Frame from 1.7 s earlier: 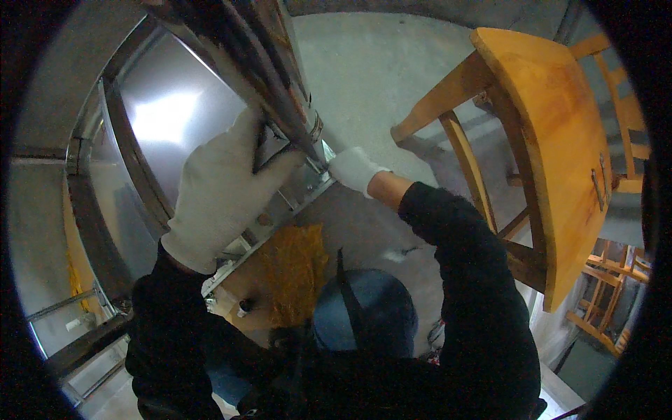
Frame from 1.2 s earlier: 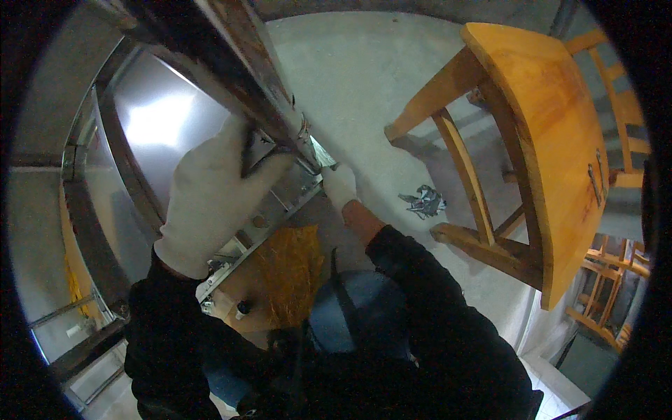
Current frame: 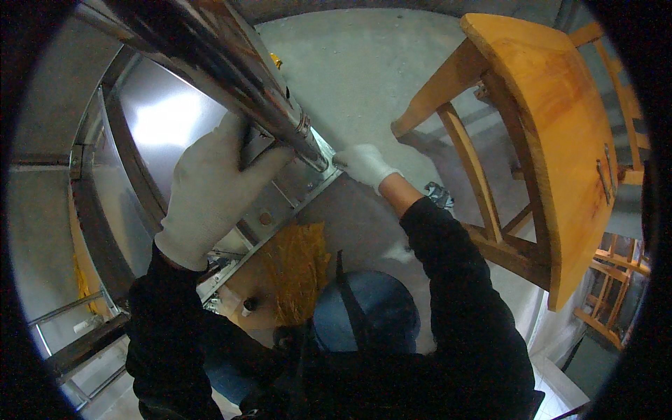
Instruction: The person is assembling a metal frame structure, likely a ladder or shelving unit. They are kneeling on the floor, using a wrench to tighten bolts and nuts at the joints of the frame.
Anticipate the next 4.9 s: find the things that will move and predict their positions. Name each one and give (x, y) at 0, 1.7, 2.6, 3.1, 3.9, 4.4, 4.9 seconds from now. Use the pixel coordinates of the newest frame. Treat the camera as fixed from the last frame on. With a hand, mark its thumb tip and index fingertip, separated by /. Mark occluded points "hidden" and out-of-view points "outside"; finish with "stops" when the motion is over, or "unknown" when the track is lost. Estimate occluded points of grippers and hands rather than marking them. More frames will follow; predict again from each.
small metal wrench: (337, 163) (338, 160) (329, 169) (324, 174) (345, 162) (343, 162) (335, 162)
right hand: (341, 166)/(339, 162) (339, 164)/(340, 161) (336, 171)/(341, 172) (326, 167)/(323, 171) (346, 162)/(346, 159) (343, 164)/(342, 160) (339, 158)/(339, 156)

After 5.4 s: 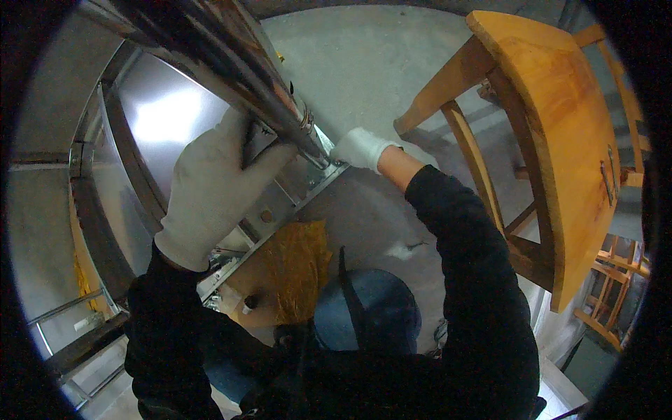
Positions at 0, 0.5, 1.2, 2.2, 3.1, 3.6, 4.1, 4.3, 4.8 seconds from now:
small metal wrench: (335, 161) (336, 167) (345, 162) hidden (336, 164) (339, 146) (310, 142) stops
left hand: (286, 147)/(269, 108) (291, 147)/(266, 110) (288, 148)/(265, 112) (289, 149)/(266, 114) (281, 150)/(259, 118) (263, 163)/(250, 139) (260, 174)/(252, 159) (258, 178)/(248, 160) (240, 181)/(234, 165)
right hand: (342, 158)/(341, 155) (348, 165)/(342, 162) (349, 161)/(345, 157) (346, 157)/(347, 155) (332, 166)/(337, 166) (334, 146)/(333, 141) (319, 138)/(315, 138) stops

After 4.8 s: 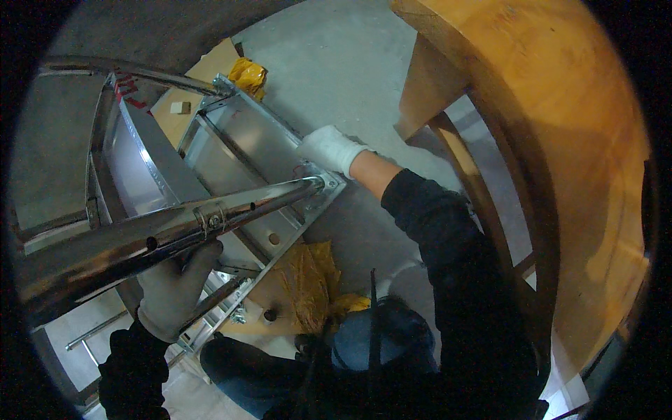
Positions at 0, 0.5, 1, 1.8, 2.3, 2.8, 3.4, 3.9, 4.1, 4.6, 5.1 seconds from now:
right hand: (312, 155)/(310, 153) (309, 160)/(308, 156) (304, 160)/(307, 158) (309, 153)/(307, 151) (313, 157)/(310, 157) (307, 160)/(311, 159) (299, 168)/(302, 167) (309, 165)/(308, 163) (303, 167)/(310, 160) (310, 159)/(307, 153) (312, 153)/(306, 152)

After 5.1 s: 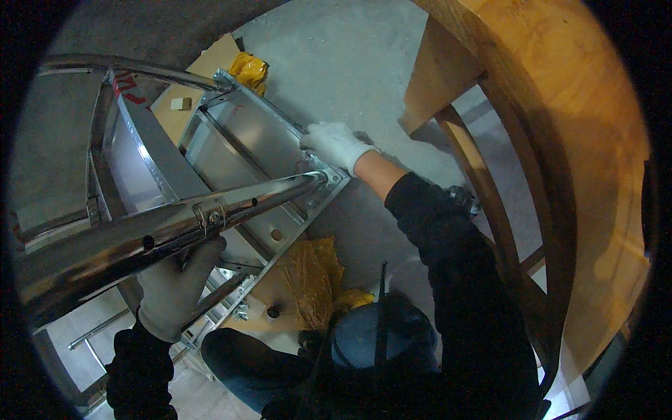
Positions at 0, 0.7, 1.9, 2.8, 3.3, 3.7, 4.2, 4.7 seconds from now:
right hand: (314, 148)/(309, 147) (306, 155)/(305, 153) (312, 154)/(314, 149) (309, 153)/(310, 148) (316, 159)/(319, 155) (307, 164)/(311, 156) (316, 149)/(307, 145) (314, 150)/(310, 147)

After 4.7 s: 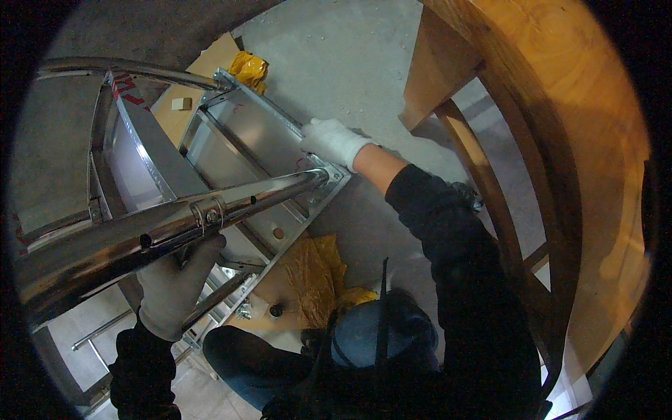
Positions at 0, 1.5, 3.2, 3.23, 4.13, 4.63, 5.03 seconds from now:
right hand: (315, 148)/(311, 144) (311, 158)/(311, 153) (311, 148)/(309, 144) (311, 149)/(309, 145) (307, 159)/(311, 153) (303, 156)/(306, 149) (313, 149)/(308, 145)

